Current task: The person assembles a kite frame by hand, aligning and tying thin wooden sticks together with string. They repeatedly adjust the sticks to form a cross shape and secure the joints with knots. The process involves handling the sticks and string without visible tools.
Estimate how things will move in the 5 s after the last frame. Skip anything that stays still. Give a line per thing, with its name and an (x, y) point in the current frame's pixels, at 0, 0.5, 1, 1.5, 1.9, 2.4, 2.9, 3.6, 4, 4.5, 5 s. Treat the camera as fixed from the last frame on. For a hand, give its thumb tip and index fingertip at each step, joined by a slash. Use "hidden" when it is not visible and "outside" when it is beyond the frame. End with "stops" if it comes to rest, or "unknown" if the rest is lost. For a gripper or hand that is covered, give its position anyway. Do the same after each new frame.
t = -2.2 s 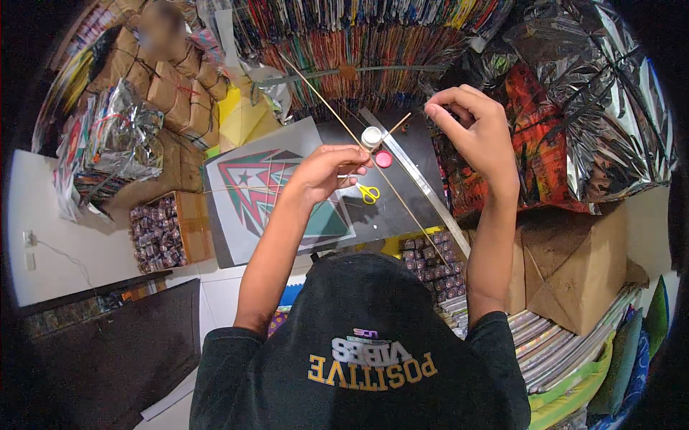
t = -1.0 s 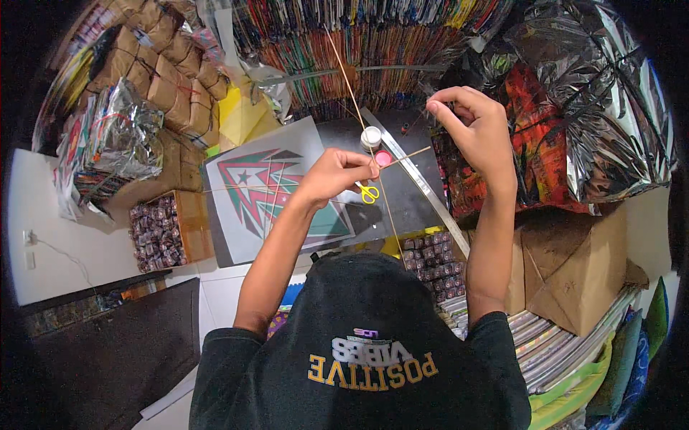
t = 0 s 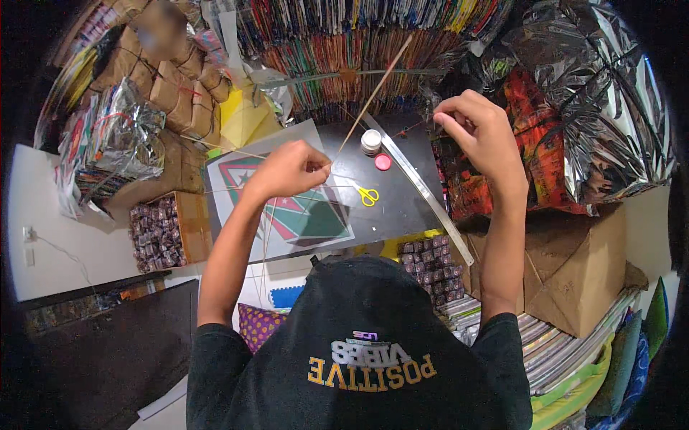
crossed wooden stick kite frame: (326, 172) (334, 206) (335, 208) (323, 181) (270, 116) (255, 102) (254, 103) (331, 132) (368, 160) stops
left hand: (325, 173)/(317, 172) (330, 208)/(329, 205) (331, 209)/(330, 206) (318, 180)/(313, 180) (269, 120)/(273, 121) (251, 104)/(254, 106) (248, 103)/(252, 106) (329, 136)/(335, 140) (362, 162)/(368, 161) stops
right hand: (442, 117)/(445, 112) (457, 101)/(459, 95) (461, 107)/(463, 103) (471, 115)/(474, 110) (446, 161)/(448, 156) (415, 191)/(416, 185) (417, 188)/(417, 182) (396, 173)/(397, 156) (379, 174)/(381, 166) stops

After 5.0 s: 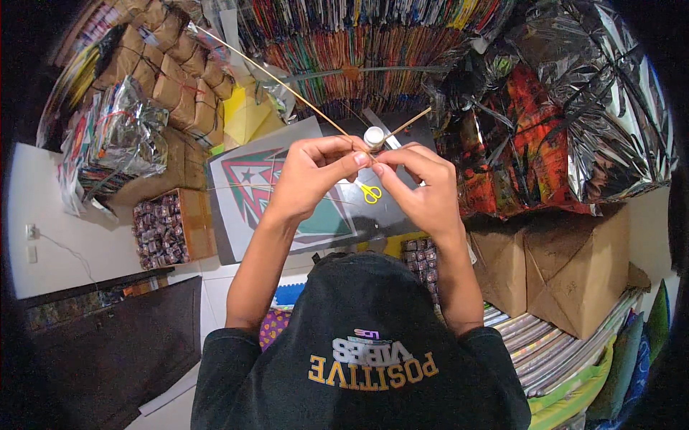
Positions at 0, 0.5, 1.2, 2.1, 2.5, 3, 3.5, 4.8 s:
crossed wooden stick kite frame: (370, 156) (353, 150) (291, 145) (311, 199) (325, 217) (324, 216) (307, 170) (248, 107)
left hand: (365, 158)/(367, 158) (354, 156)/(354, 159) (291, 152)/(292, 154) (305, 202)/(301, 200) (317, 217)/(315, 215) (315, 215)/(314, 213) (303, 171)/(300, 174) (243, 111)/(249, 108)
right hand: (382, 168)/(383, 160) (381, 173)/(382, 151) (462, 164)/(462, 154) (463, 124)/(466, 116) (456, 119)/(458, 112) (454, 124)/(457, 117) (468, 135)/(470, 129) (416, 190)/(417, 183)

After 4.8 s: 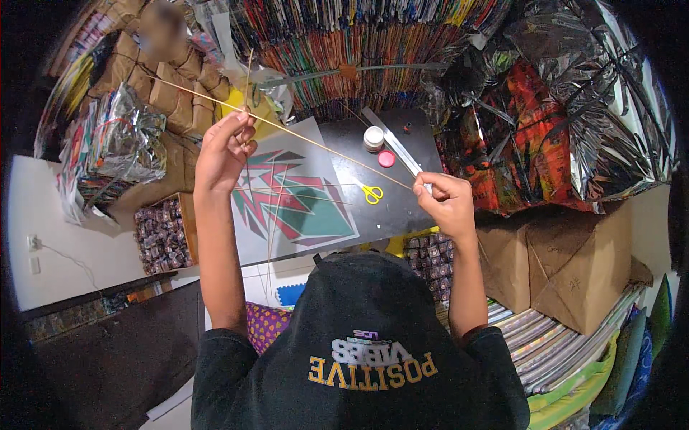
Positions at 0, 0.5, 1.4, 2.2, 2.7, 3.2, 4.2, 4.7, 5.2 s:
crossed wooden stick kite frame: (244, 113) (248, 113) (342, 161) (336, 168) (334, 146) (353, 188) (346, 142) (348, 148) (329, 174)
thin string: hidden hidden (357, 167) (390, 164) hidden hidden hidden hidden (360, 169)
left hand: (240, 117)/(246, 114) (243, 117)/(249, 117) (340, 167)/(341, 171) (333, 173)/(337, 175) (332, 152)/(333, 155) (347, 194)/(348, 192) (340, 149)/(344, 146) (342, 155)/(344, 150) (325, 177)/(325, 175)
right hand: (418, 192)/(418, 184) (423, 184)/(425, 176) (368, 175)/(360, 166) (410, 168)/(401, 165) (362, 217)/(348, 219) (419, 144)/(414, 153) (359, 169)/(353, 141) (351, 175)/(341, 180) (391, 158)/(383, 163)

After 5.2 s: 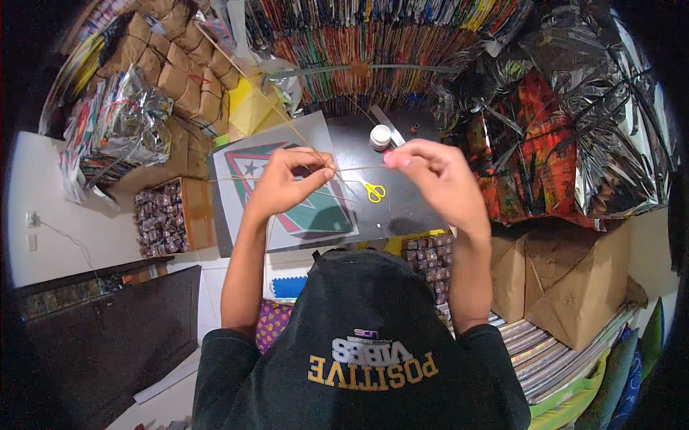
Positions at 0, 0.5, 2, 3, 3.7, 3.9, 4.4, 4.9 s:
crossed wooden stick kite frame: (334, 169) (302, 126) (286, 124) (355, 142) (354, 160) (353, 169) (317, 119) (305, 107)
thin string: (366, 167) hidden hidden hidden (372, 154) (404, 149) hidden hidden
left hand: (329, 172)/(330, 169) (298, 130)/(302, 126) (280, 130)/(285, 125) (350, 145)/(354, 145) (349, 161)/(349, 163) (346, 170)/(347, 171) (311, 124)/(319, 119) (306, 111)/(312, 110)
right hand: (399, 158)/(389, 162) (431, 192)/(428, 180) (438, 184)/(434, 186) (361, 173)/(351, 178) (397, 156)/(387, 160) (429, 140)/(418, 144) (390, 189)/(382, 198) (355, 214)/(346, 216)

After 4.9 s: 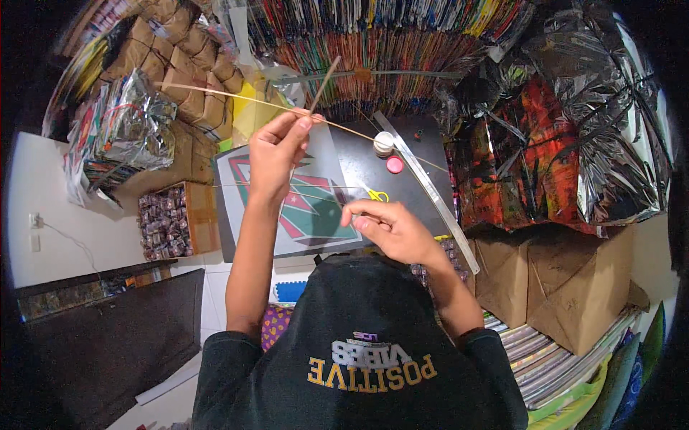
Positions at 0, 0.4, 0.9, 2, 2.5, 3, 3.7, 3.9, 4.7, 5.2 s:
crossed wooden stick kite frame: (308, 116) (326, 145) (297, 144) (333, 133) (363, 172) (294, 137) (364, 144) (371, 154) (302, 132) (368, 157)
left hand: (309, 121)/(315, 119) (321, 150)/(322, 147) (294, 147)/(298, 146) (331, 138)/(342, 137) (356, 174)/(359, 170) (290, 140)/(296, 135) (363, 151)/(371, 151) (367, 159)/(373, 156) (298, 139)/(305, 135) (364, 160)/(370, 159)
right hand: (357, 224)/(348, 225) (420, 196)/(405, 196) (444, 170)/(437, 177) (368, 184)/(355, 185) (398, 172)/(377, 175) (447, 198)/(440, 204) (384, 197)/(369, 184) (379, 202)/(363, 203) (450, 208)/(446, 212) (382, 193)/(377, 172)

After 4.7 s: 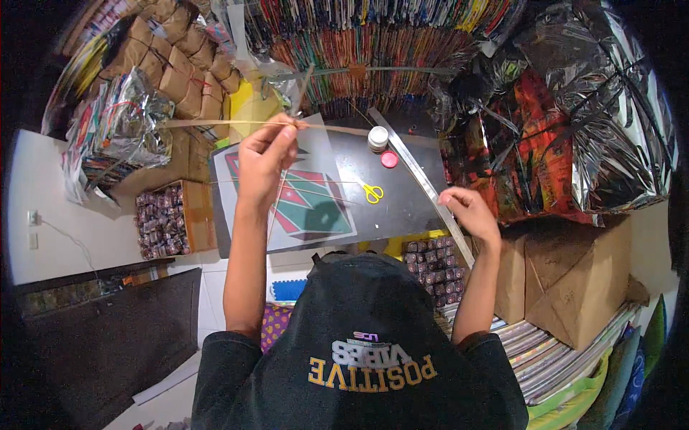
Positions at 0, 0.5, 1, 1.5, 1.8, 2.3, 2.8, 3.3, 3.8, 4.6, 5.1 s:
crossed wooden stick kite frame: (295, 123) (360, 145) (364, 160) (339, 173) (286, 114) (255, 106) (350, 130) (362, 163) (335, 193) (349, 225) (353, 225)
left hand: (292, 128)/(299, 126) (356, 148)/(362, 147) (359, 162)/(361, 159) (333, 171)/(336, 173) (282, 120)/(287, 113) (253, 112)/(255, 102) (349, 134)/(355, 133) (359, 171)/(361, 165) (326, 193)/(328, 191) (343, 230)/(346, 230) (347, 226)/(347, 226)
right hand: (443, 199)/(440, 203) (374, 182)/(370, 161) (367, 188)/(355, 195) (455, 168)/(447, 173) (440, 196)/(438, 201) (457, 190)/(454, 178) (365, 170)/(354, 156) (371, 175)/(359, 182) (415, 157)/(410, 156) (398, 170)/(401, 156) (381, 181)/(379, 180)

